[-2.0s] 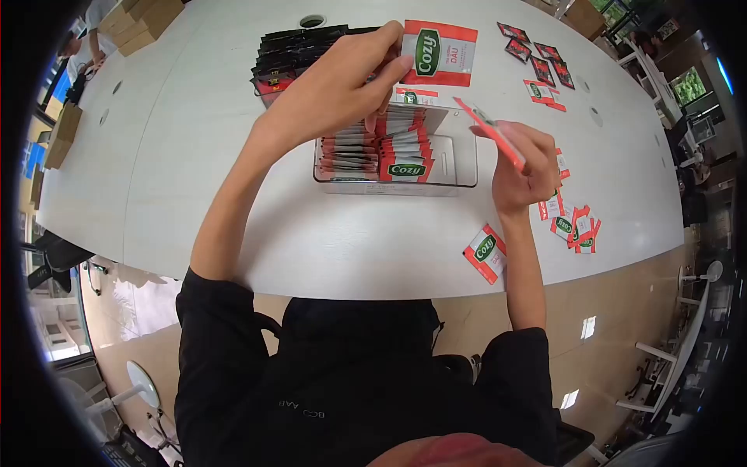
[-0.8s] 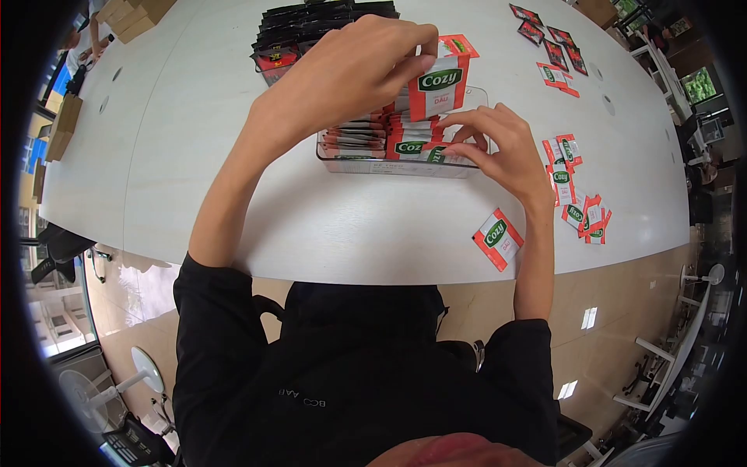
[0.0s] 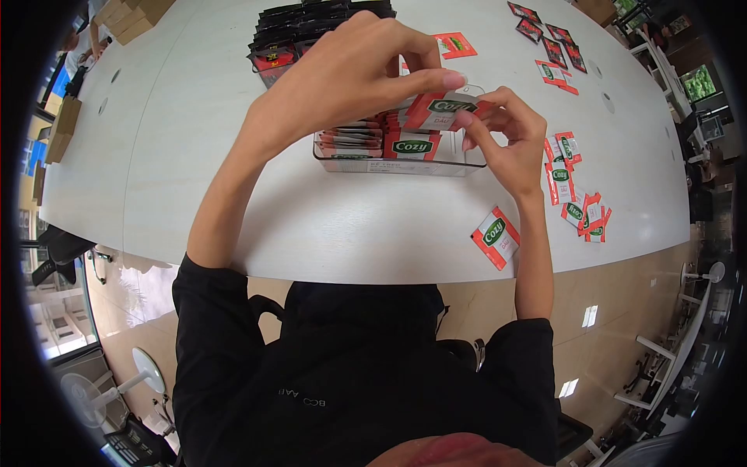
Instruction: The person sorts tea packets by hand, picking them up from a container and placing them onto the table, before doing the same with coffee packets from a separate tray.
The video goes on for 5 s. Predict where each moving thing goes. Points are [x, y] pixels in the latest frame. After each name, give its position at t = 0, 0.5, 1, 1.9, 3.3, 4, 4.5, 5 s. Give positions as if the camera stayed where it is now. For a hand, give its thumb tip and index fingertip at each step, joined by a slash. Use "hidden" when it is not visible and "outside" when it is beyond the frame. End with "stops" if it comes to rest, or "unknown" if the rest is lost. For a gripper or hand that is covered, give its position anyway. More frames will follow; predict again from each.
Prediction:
red Cozy tea packet: [427, 109] [418, 133] [418, 139] [413, 141] [412, 145] [411, 148] hidden hidden
red Cozy tea packet: [447, 113] [432, 137] [431, 141] [417, 144] [413, 151] [411, 152] [411, 154] hidden
left hand: [446, 87]/[422, 86] [433, 118]/[418, 106] [416, 126]/[406, 112] [389, 124]/[385, 116] [392, 126]/[425, 95] [391, 128]/[427, 92] [408, 120]/[427, 95] [446, 200]/[448, 169]
right hand: [459, 116]/[467, 106] [452, 137]/[466, 132] [446, 144]/[452, 130] [436, 138]/[441, 124] [438, 147]/[436, 135] [436, 143]/[432, 116] [500, 142]/[506, 118] [483, 232]/[500, 211]

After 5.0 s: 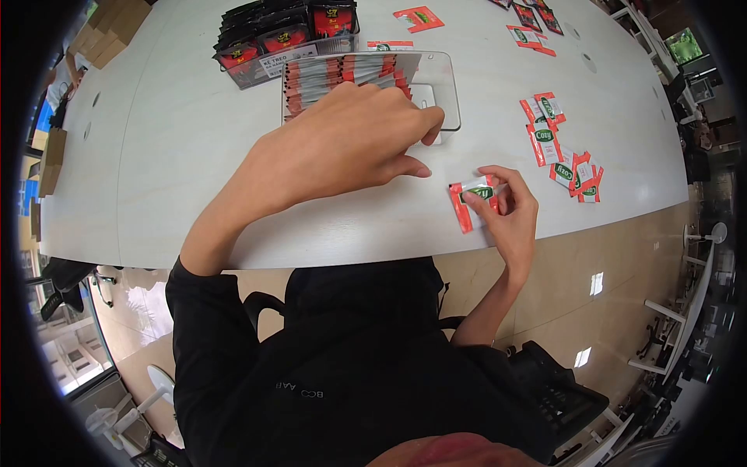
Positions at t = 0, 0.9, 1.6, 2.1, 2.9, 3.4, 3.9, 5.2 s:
red Cozy tea packet: [475, 201] [373, 99] [377, 118] [372, 123] hidden hidden hidden hidden
red Cozy tea packet: [549, 109] [549, 109] [549, 109] [549, 109] [537, 110] [518, 92] [499, 53] [380, 109]
left hand: [418, 166]/[415, 135] [361, 79]/[369, 53] [363, 105]/[375, 72] [357, 111]/[382, 73] [396, 107]/[384, 75] [398, 107]/[384, 77] [408, 109]/[392, 74] [353, 100]/[344, 90]
right hand: [467, 199]/[482, 176] [409, 90]/[411, 82] [405, 111]/[412, 108] [401, 123]/[410, 120] [525, 121]/[552, 102] [502, 108]/[516, 85] [505, 52]/[510, 48] [408, 107]/[408, 93]

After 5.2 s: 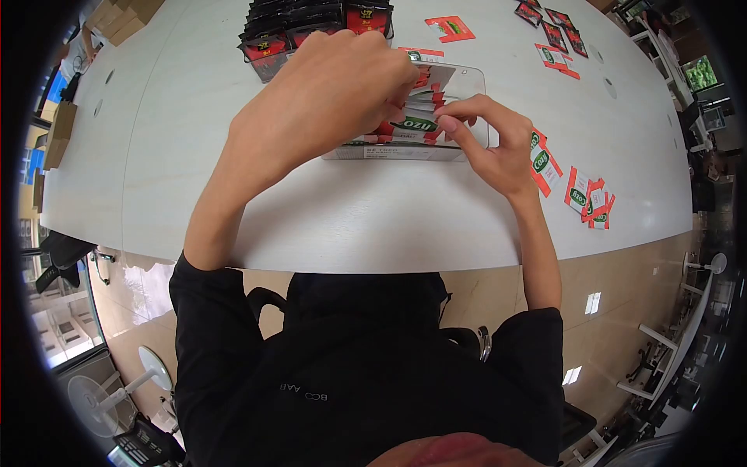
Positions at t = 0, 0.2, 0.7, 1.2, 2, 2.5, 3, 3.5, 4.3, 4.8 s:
red Cozy tea packet: [537, 140] [537, 140] [523, 138] [517, 138] [514, 108] [444, 52] [438, 58] [396, 78] hidden hidden
red Cozy tea packet: [545, 168] [545, 168] [545, 168] [534, 165] [523, 113] [456, 71] [460, 81] [486, 66] [463, 81] [466, 88]
left hand: [386, 110]/[378, 99] [381, 121]/[377, 105] [387, 114]/[377, 103] [424, 106]/[399, 76] [476, 121]/[476, 64] [447, 68]/[432, 47] [446, 74]/[440, 41] [403, 78]/[412, 52] [389, 64]/[421, 43] [403, 73]/[417, 59]
right hand: [440, 122]/[442, 109] [432, 133]/[435, 126] [460, 118]/[458, 111] [533, 168]/[537, 138] [517, 112]/[521, 96] [457, 73]/[479, 37] [461, 83]/[481, 75] [496, 63]/[509, 52] [476, 80]/[484, 75] [480, 89]/[491, 95]

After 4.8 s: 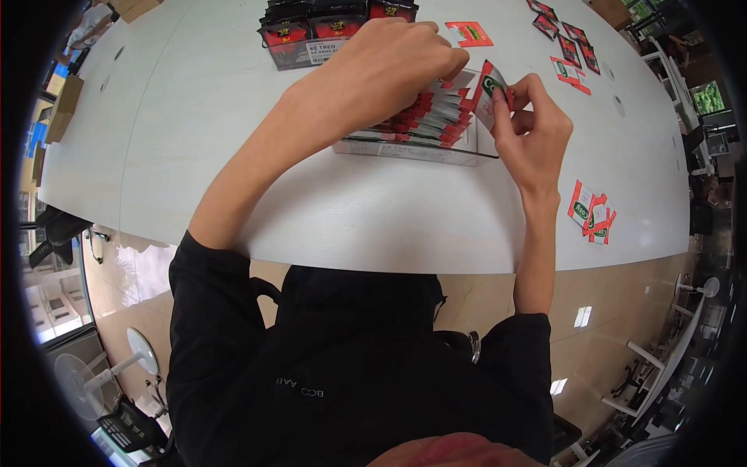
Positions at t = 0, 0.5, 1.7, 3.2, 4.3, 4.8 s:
red Cozy tea packet: [490, 95] [470, 105] [461, 98] [433, 92] [478, 80] [502, 76]
left hand: [426, 73]/[441, 61] [439, 94]/[436, 74] [429, 82]/[436, 77] [404, 72]/[421, 62] [413, 77]/[416, 76] [427, 90]/[437, 86]
right hand: [499, 97]/[510, 103] [475, 112]/[486, 103] [468, 113]/[471, 106] [456, 96]/[445, 70] [506, 82]/[508, 71] [527, 79]/[529, 71]

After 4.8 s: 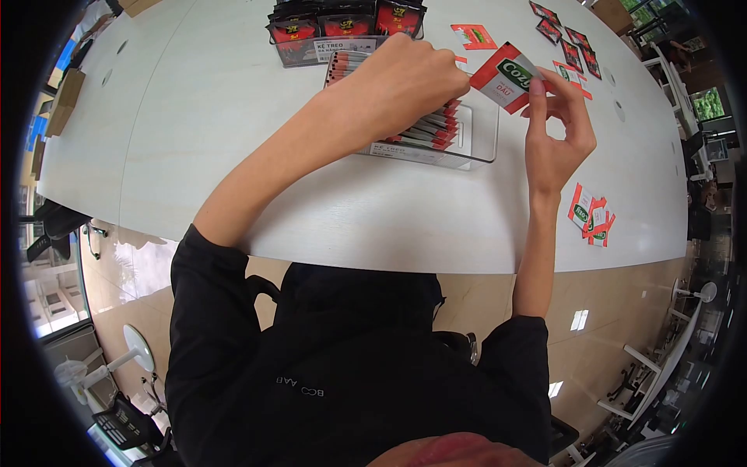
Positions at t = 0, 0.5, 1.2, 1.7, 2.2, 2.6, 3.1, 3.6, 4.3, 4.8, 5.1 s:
red Cozy tea packet: [509, 79] [513, 78] [532, 79] [509, 131] stops
left hand: [434, 90]/[444, 87] [441, 94]/[442, 84] [458, 117]/[433, 107] [463, 115]/[460, 66] [333, 164]/[322, 61] [353, 159]/[344, 64] [361, 161]/[356, 63] [354, 164]/[350, 68] stops
right hand: [532, 83]/[534, 75] [534, 83]/[536, 72] [551, 82]/[559, 70] [538, 108]/[536, 94] [472, 141]/[475, 91] [463, 133]/[457, 104] [463, 134]/[469, 119] [498, 103]/[489, 91] [464, 104]/[462, 95] [465, 102]/[457, 88] [461, 107]/[459, 92]

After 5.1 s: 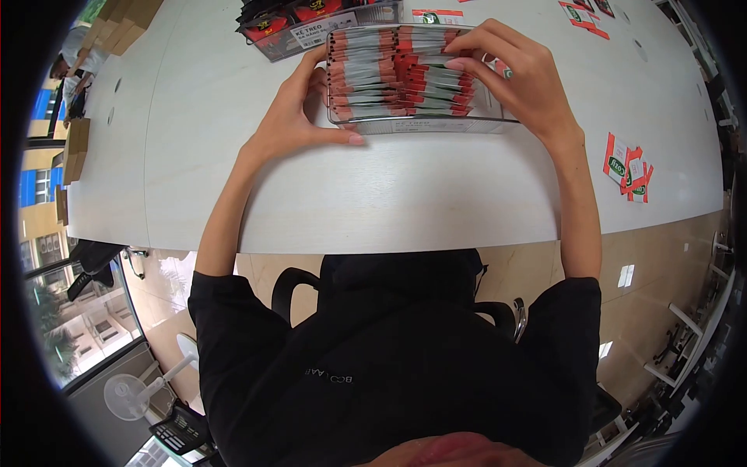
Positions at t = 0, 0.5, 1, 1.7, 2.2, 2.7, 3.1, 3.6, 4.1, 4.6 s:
red Cozy tea packet: [500, 72] [500, 72] [500, 72] [500, 72] [500, 72] [523, 88] outside [492, 28] [478, 51] [478, 51]
red Cozy tea packet: [438, 18] [438, 18] [438, 18] [438, 18] [438, 18] [438, 18] [438, 18] [438, 18] [438, 18] [515, 40]
right hand: [461, 64]/[456, 49] [465, 60]/[448, 45] [478, 73]/[475, 65] [474, 58]/[474, 52] [505, 32]/[496, 30] [534, 70]/[542, 68] [577, 10]/[578, 6] [525, 19]/[521, 12] [517, 26]/[505, 9] [511, 48]/[502, 17]

